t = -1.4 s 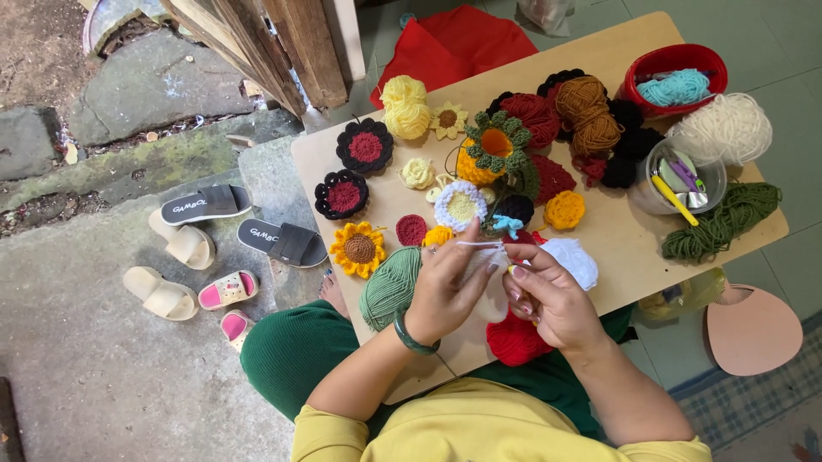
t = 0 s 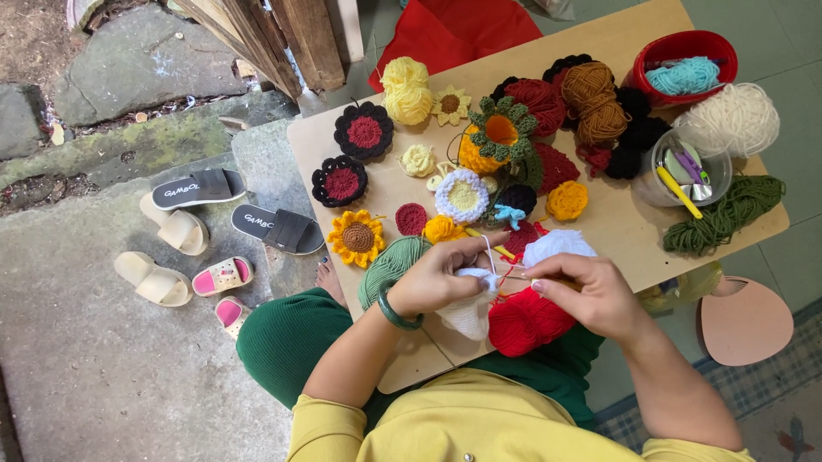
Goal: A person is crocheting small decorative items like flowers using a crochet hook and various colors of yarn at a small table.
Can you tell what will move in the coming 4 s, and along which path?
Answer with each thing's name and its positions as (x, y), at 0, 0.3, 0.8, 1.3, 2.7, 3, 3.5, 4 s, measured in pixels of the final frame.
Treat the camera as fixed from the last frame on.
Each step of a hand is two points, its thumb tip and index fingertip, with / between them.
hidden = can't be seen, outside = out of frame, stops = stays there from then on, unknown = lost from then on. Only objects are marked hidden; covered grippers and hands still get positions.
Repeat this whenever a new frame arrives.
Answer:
yellow-handled crochet hook: (514, 277) (516, 280) (518, 265) (509, 259) (522, 259) (510, 257) (510, 261) (524, 263)
white crochet piece: (470, 305) (489, 297) (502, 291) (483, 301) (483, 285) (481, 290) (490, 258) (480, 287)
left hand: (488, 285)/(505, 233) (498, 279)/(502, 222) (484, 266)/(493, 237) (481, 260)/(489, 235) (474, 256)/(479, 212) (477, 253)/(488, 207) (491, 264)/(504, 224) (494, 269)/(496, 216)
right hand: (536, 281)/(523, 275) (518, 276)/(496, 254) (521, 270)/(504, 244) (530, 272)/(501, 255) (531, 270)/(497, 249) (528, 273)/(498, 248) (517, 268)/(504, 247) (519, 273)/(524, 253)

